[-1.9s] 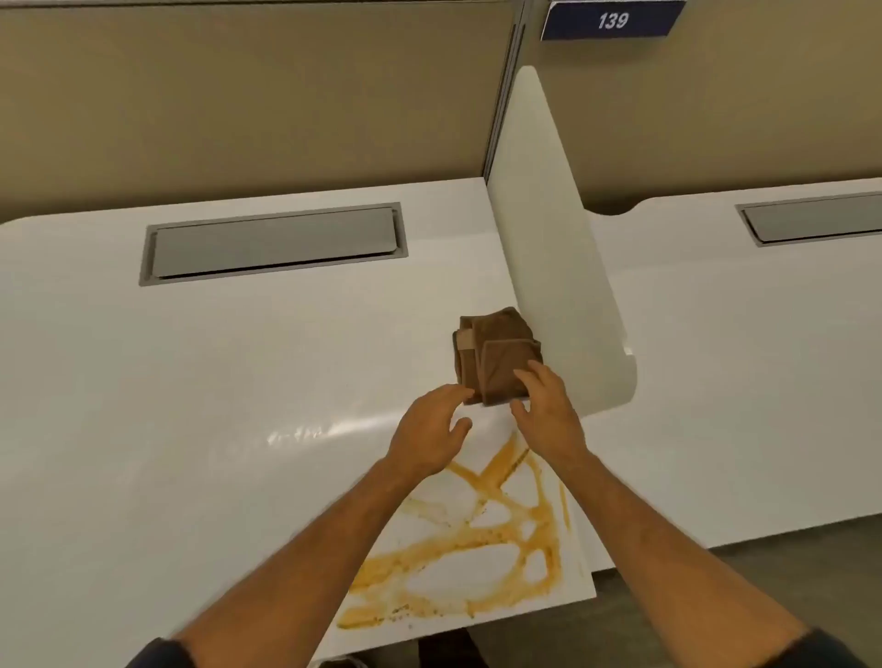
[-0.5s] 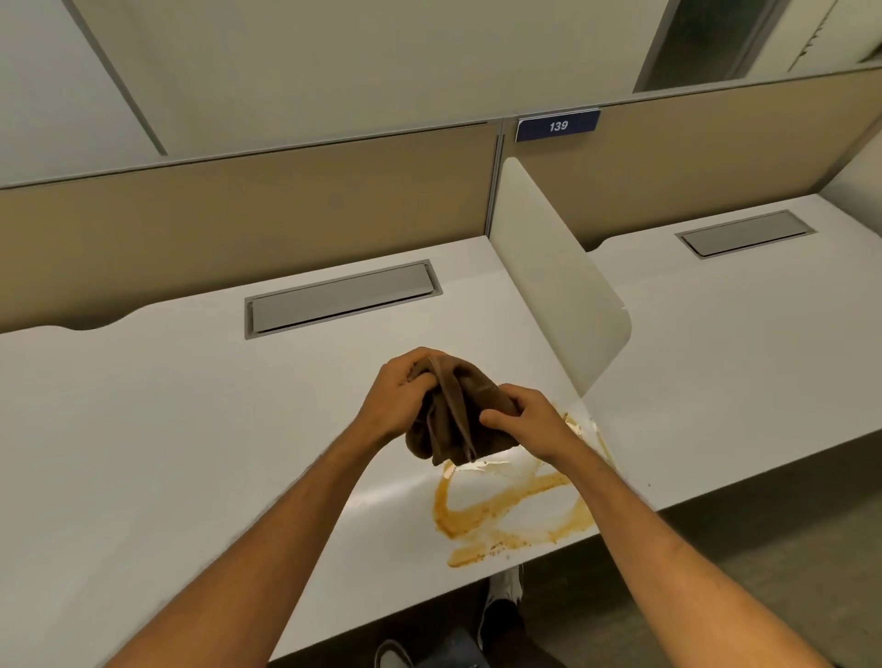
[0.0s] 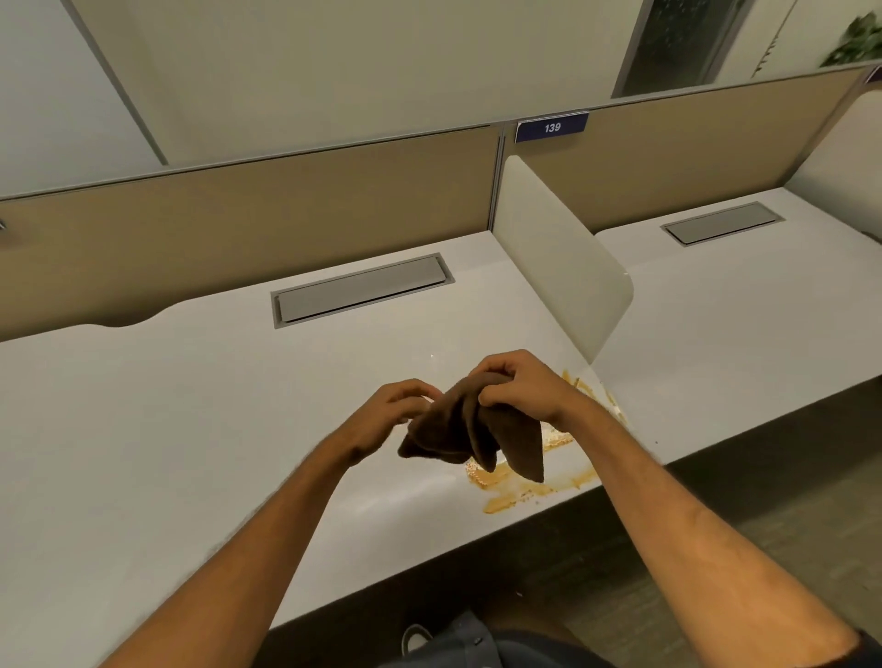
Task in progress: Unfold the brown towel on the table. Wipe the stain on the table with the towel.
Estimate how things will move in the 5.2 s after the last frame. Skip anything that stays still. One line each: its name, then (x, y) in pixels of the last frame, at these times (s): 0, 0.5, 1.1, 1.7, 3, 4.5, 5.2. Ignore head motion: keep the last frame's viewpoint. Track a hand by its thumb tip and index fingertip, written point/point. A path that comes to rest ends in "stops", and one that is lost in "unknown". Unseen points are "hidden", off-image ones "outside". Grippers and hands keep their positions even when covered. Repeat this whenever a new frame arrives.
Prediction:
brown towel: (475, 426) (443, 461) (427, 437) (429, 462) (472, 483) (535, 498) (521, 469)
left hand: (437, 403)/(449, 405) (441, 411)/(445, 419) (408, 417)/(417, 412) (412, 424)/(412, 425) (472, 471)/(472, 465) (438, 490)/(432, 449) (439, 490)/(432, 450)
right hand: (478, 394)/(463, 387) (469, 385)/(474, 372) (448, 416)/(460, 380) (451, 428)/(452, 421) (451, 525)/(486, 430) (533, 499)/(545, 469) (513, 484)/(531, 439)

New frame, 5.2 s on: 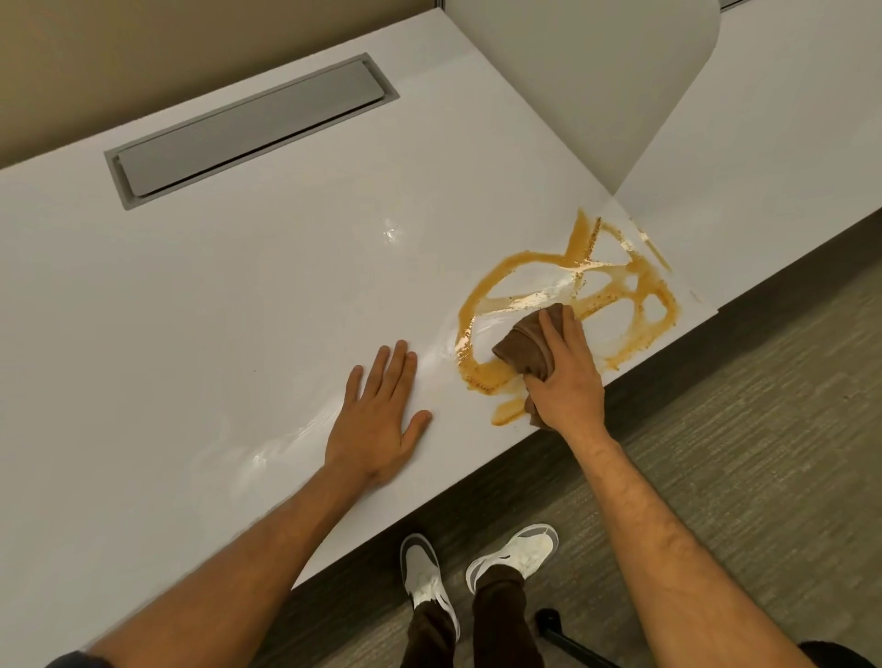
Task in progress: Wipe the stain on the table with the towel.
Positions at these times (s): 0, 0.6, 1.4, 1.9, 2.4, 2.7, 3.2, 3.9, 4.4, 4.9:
brown towel: (535, 355) (479, 417) (505, 365) (457, 402) (509, 365) (469, 359) (468, 402) (427, 357) (452, 370) (365, 298)
left hand: (426, 406)/(407, 353) (426, 408)/(407, 352) (427, 407)/(408, 353) (398, 408)/(386, 351) (385, 410)/(371, 351) (384, 407)/(371, 351) (382, 405)/(370, 350) (378, 402)/(358, 346) (330, 408)/(298, 355) (330, 406)/(295, 353)
right hand: (526, 377)/(547, 313) (483, 432)/(487, 381) (492, 378)/(510, 336) (452, 425)/(437, 376) (487, 383)/(513, 339) (453, 356)/(470, 322) (479, 436)/(467, 376) (419, 383)/(409, 332) (411, 389)/(451, 338) (353, 329)/(346, 280)

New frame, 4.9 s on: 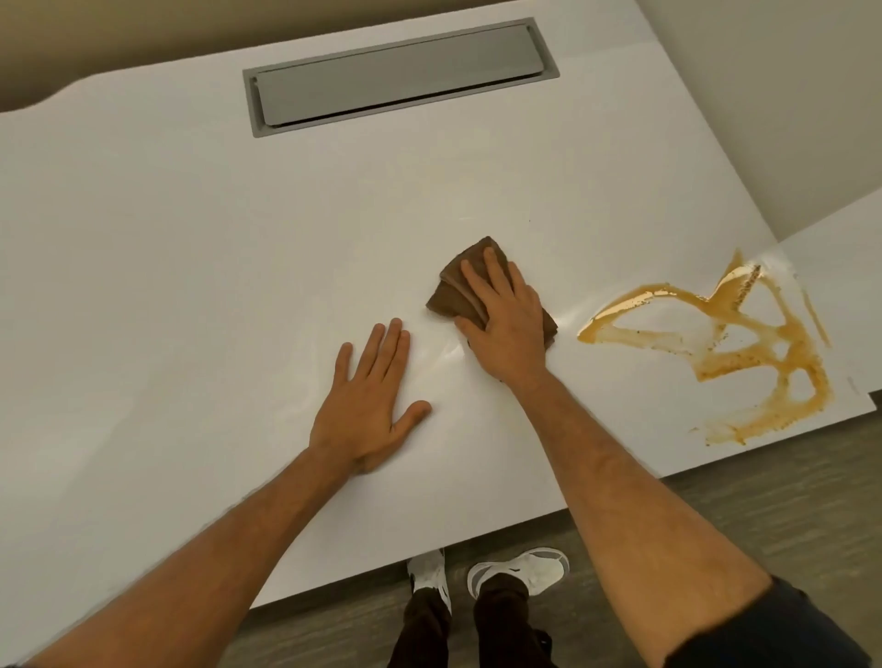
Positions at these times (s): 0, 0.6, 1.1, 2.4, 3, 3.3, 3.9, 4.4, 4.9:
brown towel: (482, 292) (536, 428) (564, 437) (575, 295) (638, 313) (582, 279) (513, 272) (555, 434) (735, 425)
left hand: (426, 398)/(399, 332) (423, 401)/(399, 335) (424, 401)/(400, 336) (490, 356)/(478, 293) (488, 355)/(476, 293) (490, 356)/(468, 287) (486, 344)/(454, 278) (487, 354)/(463, 285) (487, 358)/(470, 293)
right hand: (461, 321)/(468, 267) (519, 467)/(517, 408) (530, 469)/(554, 417) (559, 314)/(575, 269) (637, 315)/(654, 277) (552, 280)/(594, 239) (511, 312)/(512, 248) (555, 466)/(542, 402) (716, 439)/(777, 391)

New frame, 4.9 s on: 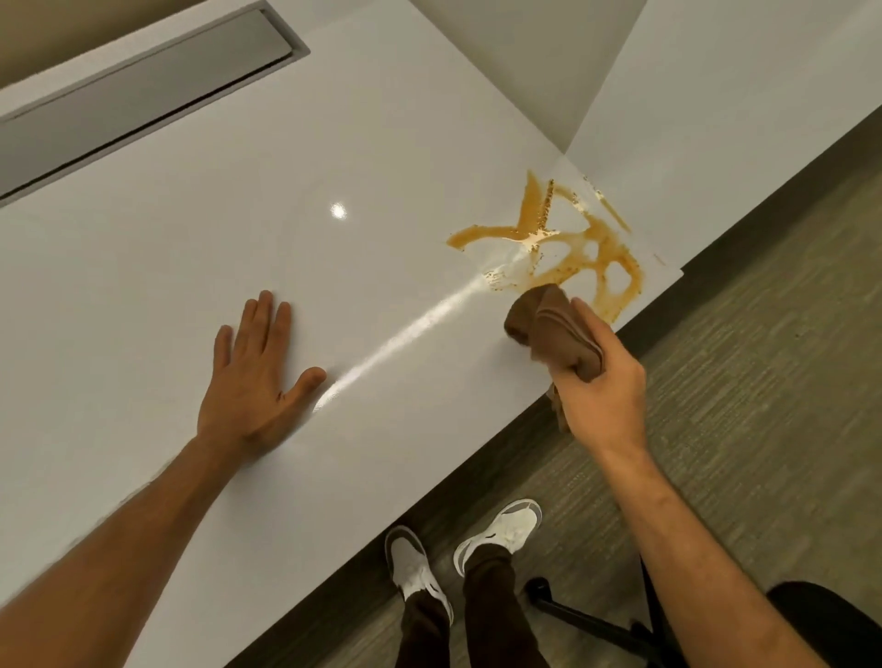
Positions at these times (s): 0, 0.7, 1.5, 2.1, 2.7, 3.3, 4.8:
brown towel: (554, 339) (477, 293) (460, 212) (399, 360) (380, 169) (298, 303) (641, 257)
left hand: (316, 366)/(280, 306) (316, 363)/(281, 303) (320, 362)/(281, 302) (311, 358)/(278, 302) (313, 357)/(270, 300) (291, 347)/(240, 290) (445, 325)/(427, 263)
right hand: (547, 358)/(573, 294) (463, 311)/(466, 260) (428, 217)/(463, 177) (394, 394)/(371, 339) (349, 178)/(376, 135) (285, 342)/(260, 298) (628, 292)/(658, 240)

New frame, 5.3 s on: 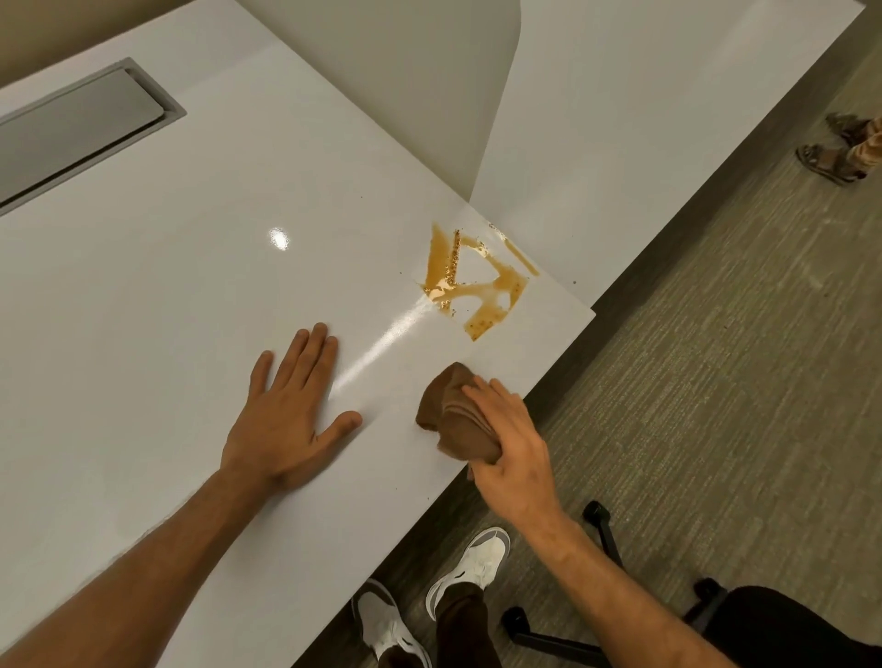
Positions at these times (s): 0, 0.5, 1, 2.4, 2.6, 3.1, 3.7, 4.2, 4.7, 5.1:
brown towel: (460, 413) (492, 341) (463, 362) (460, 392) (454, 381) (365, 301) (371, 518) (286, 475) (361, 606) (544, 333)
left hand: (354, 407)/(328, 337) (353, 406)/(328, 336) (330, 391)/(325, 337) (289, 408)/(268, 350) (235, 428)/(192, 372) (233, 424)/(187, 370) (218, 425)/(186, 372) (203, 422)/(190, 375) (235, 441)/(221, 383) (335, 347)/(308, 296)
right hand: (470, 445)/(464, 386) (471, 380)/(492, 320) (471, 346)/(473, 300) (455, 401)/(457, 351) (415, 410)/(455, 342) (350, 321)/(351, 263) (399, 536)/(331, 521) (300, 498)/(243, 453) (382, 591)/(339, 550) (538, 320)/(551, 281)

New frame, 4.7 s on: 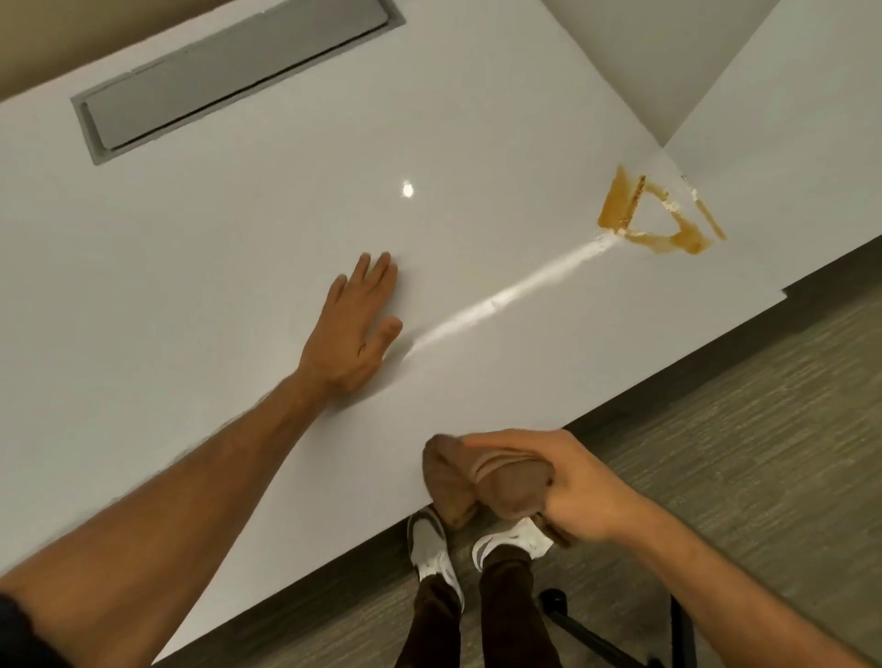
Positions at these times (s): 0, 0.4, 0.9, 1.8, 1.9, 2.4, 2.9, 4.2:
brown towel: (488, 482) (735, 289) (712, 254) (693, 201) (678, 184) (579, 243) (626, 195) (640, 221)
left hand: (400, 316)/(393, 266) (505, 255)/(485, 206) (514, 266)/(491, 205) (521, 264)/(494, 203) (522, 265)/(494, 204) (519, 255)/(493, 205) (516, 256)/(492, 207) (523, 260)/(489, 205)
right hand: (506, 479)/(478, 428) (733, 274)/(765, 232) (668, 262)/(730, 215) (687, 210)/(715, 156) (677, 196)/(698, 141) (587, 272)/(565, 214) (589, 204)/(628, 154) (604, 222)/(649, 166)

